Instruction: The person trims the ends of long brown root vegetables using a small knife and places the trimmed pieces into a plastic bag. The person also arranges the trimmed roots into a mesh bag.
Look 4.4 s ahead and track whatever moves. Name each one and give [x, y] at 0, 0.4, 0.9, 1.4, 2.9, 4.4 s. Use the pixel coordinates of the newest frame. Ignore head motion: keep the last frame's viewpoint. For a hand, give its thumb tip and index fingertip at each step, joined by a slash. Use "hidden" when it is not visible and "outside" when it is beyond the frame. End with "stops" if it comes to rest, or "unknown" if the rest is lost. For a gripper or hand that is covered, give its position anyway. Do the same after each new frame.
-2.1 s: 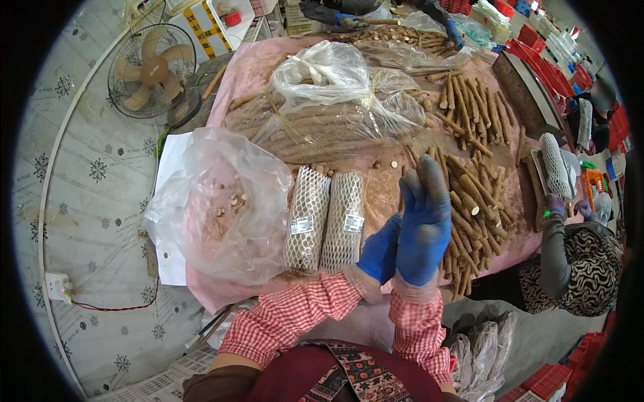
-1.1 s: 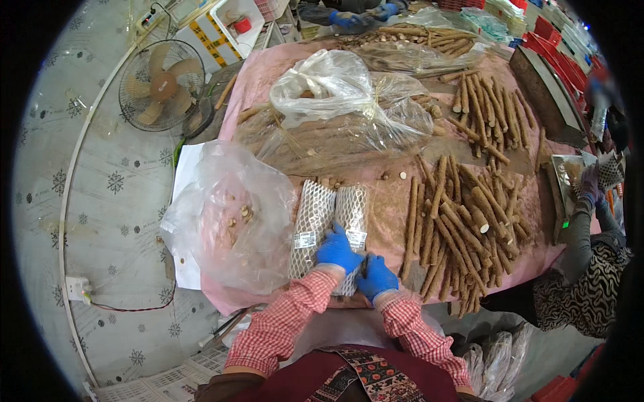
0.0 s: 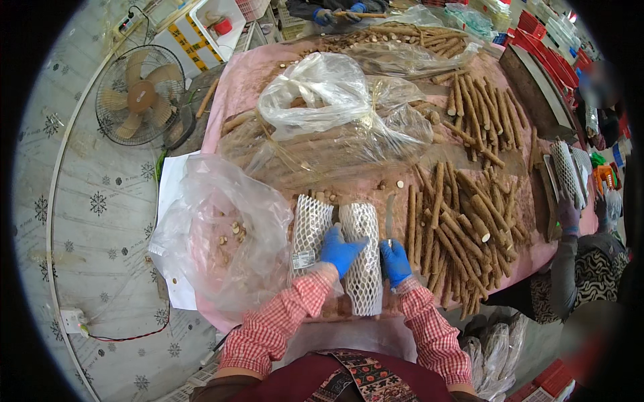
small knife: [388, 221] [398, 221] [392, 239] [380, 235] [378, 260] [380, 290]
left hand: [362, 235]/[337, 223] [351, 228]/[340, 207] [359, 217]/[355, 206] [353, 214]/[351, 211] [356, 217]/[359, 214] [342, 274]/[346, 266]
right hand: [382, 241]/[377, 244] [393, 244]/[397, 242] [396, 262]/[402, 255] [385, 257]/[389, 248] [379, 288]/[387, 276] [382, 321]/[391, 303]

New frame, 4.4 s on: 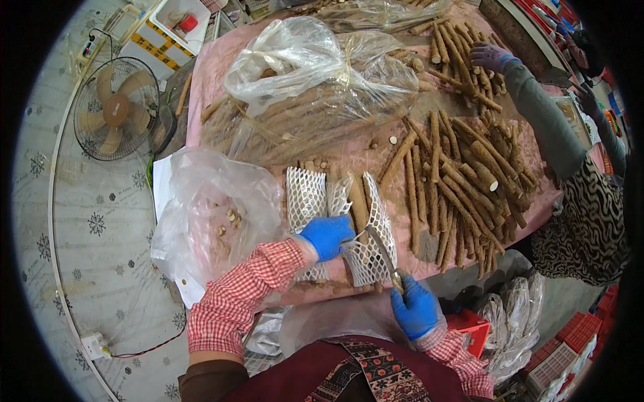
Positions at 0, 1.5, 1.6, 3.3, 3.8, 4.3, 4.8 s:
small knife: [386, 257] [381, 189] [385, 190] [233, 224] [285, 213] [244, 272] [277, 249]
white foam mesh sleeve of roots: [364, 231] [358, 233] [360, 232] [354, 219] stops
long tapered brown root: hidden hidden hidden [242, 277] [264, 268] [245, 272] [233, 281]
left hand: [345, 246]/[347, 236] [336, 186]/[328, 173] [335, 181]/[327, 174] [233, 252]/[238, 243] [266, 257]/[271, 250] [249, 279]/[246, 260] [238, 286]/[234, 272]
right hand: [393, 291]/[400, 271] [388, 199]/[397, 192] [394, 199]/[401, 192] [241, 248]/[245, 243] [286, 244]/[291, 230] [261, 283]/[265, 276] [275, 257]/[287, 255]

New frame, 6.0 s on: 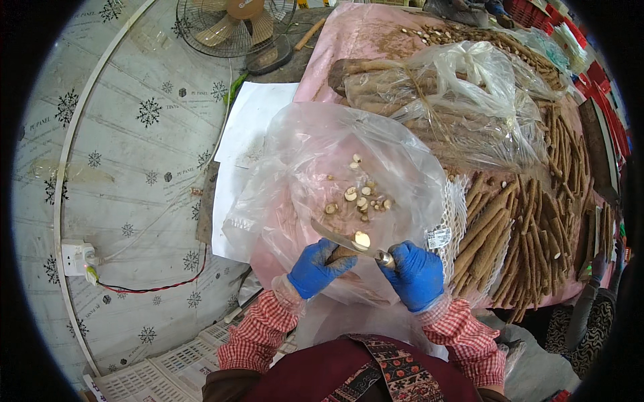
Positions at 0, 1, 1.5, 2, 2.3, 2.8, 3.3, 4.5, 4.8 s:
small knife: [352, 244] [452, 204] [392, 236] [400, 239] [397, 209] [493, 251] [554, 252] [504, 302] [506, 311]
long tapered brown root: [347, 251] [348, 238] [342, 256] [326, 257] [328, 246] [472, 217] [565, 236] [566, 224] [566, 224]
left hand: [351, 261]/[350, 244] [306, 255]/[311, 227] [350, 259]/[354, 246] [328, 266]/[332, 247] [332, 245]/[336, 231] [468, 230]/[467, 208] [464, 249]/[459, 232] [520, 258]/[499, 244] [525, 246]/[496, 251]
right hand: [382, 261]/[394, 253] [414, 226]/[411, 221] [393, 248]/[407, 243] [392, 241]/[402, 242] [401, 241]/[410, 238] [469, 276]/[478, 263] [557, 268]/[564, 266] [497, 305]/[505, 303] [503, 306]/[509, 311]

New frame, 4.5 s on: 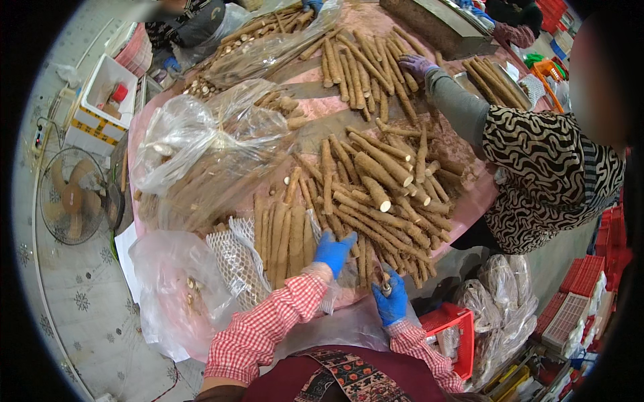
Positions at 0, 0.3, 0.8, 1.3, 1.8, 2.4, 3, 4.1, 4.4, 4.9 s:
small knife: [382, 278] [390, 286] [385, 276] [401, 268] [398, 270] [284, 255] [183, 325] [176, 297] [169, 299] [170, 318]
straight brown root: hidden hidden hidden hidden [278, 222] [151, 303] [178, 330] [140, 341] [146, 342] [155, 346]
left hand: [356, 233]/[333, 229] [351, 218]/[341, 236] [369, 219]/[355, 235] [379, 217]/[368, 226] [292, 225]/[274, 219] [174, 303]/[173, 286] [197, 333]/[196, 323] [130, 338]/[134, 327] [160, 335]/[163, 322] [165, 337]/[167, 326]
right hand: [375, 286]/[384, 278] [382, 284]/[395, 283] [390, 271]/[399, 271] [400, 262]/[406, 265] [398, 269]/[405, 269] [286, 278]/[294, 275] [198, 328]/[200, 322] [182, 336]/[182, 325] [179, 331]/[178, 321] [189, 331]/[192, 324]

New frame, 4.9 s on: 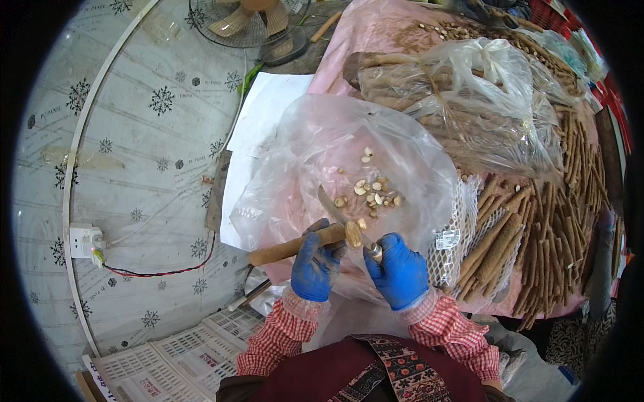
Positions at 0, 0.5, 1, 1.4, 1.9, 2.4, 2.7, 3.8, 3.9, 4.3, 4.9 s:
small knife: [344, 219] [397, 204] [516, 296] [512, 310] [530, 289] [428, 255] [363, 246] [390, 210] [395, 210] [363, 230] [352, 219]
straight brown root: [300, 244] [297, 235] [506, 239] [521, 274] [526, 267] [523, 276] stops
thick brown root: hidden hidden [529, 249] [504, 239] [520, 252] [376, 252] [357, 251] [294, 219] [302, 224] [314, 230] [302, 239]
left hand: [309, 236]/[322, 222] [316, 234]/[326, 225] [494, 275]/[496, 250] [500, 255]/[488, 235] [520, 251]/[514, 236] [382, 267]/[374, 245] [363, 269]/[355, 248] [270, 203]/[283, 194] [280, 211]/[293, 198] [304, 231]/[317, 214] [295, 237]/[303, 221]
right hand: [368, 253]/[381, 248] [388, 238]/[395, 231] [491, 296]/[500, 289] [506, 310]/[516, 309] [523, 287]/[528, 284] [441, 264]/[452, 256] [398, 260]/[403, 251] [363, 257]/[369, 245] [362, 253]/[368, 240] [377, 249]/[387, 244] [363, 238]/[373, 239]

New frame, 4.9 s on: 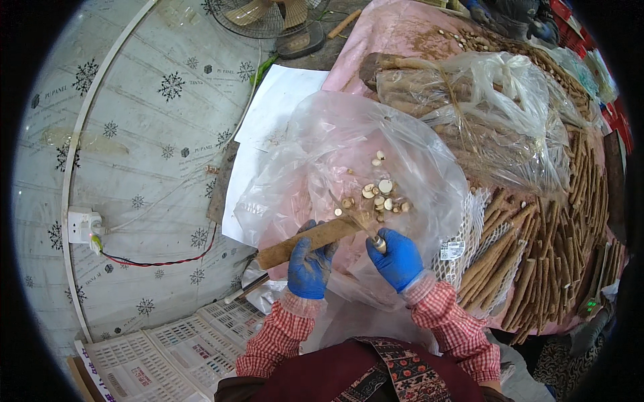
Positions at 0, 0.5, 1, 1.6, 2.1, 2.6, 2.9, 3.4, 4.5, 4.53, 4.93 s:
small knife: [360, 223] [370, 239] [418, 217] [524, 332] [525, 313] [469, 264] [434, 255] [399, 248] [379, 227] [384, 227] [443, 286]
thick brown root: [308, 240] [300, 244] [335, 253] [530, 291] [523, 291] [530, 296] stops
slender pointed brown root: hidden hidden hidden [505, 249] [512, 241] [437, 275] [376, 283] [304, 260] [303, 268] [306, 267] [406, 236]
left hand: [301, 238]/[310, 222] [280, 252]/[288, 233] [327, 255]/[340, 234] [484, 276]/[484, 254] [490, 266]/[485, 252] [418, 288]/[420, 263] [365, 295]/[363, 270] [277, 247]/[286, 229] [312, 263]/[324, 248] [318, 260]/[329, 248] [423, 276]/[423, 260]
right hand: [370, 243]/[379, 245] [369, 241]/[375, 237] [404, 258]/[399, 252] [517, 324]/[522, 318] [517, 318]/[525, 316] [482, 284]/[490, 281] [431, 258]/[440, 255] [380, 286]/[376, 276] [384, 252]/[387, 253] [385, 252]/[387, 253] [429, 294]/[434, 272]

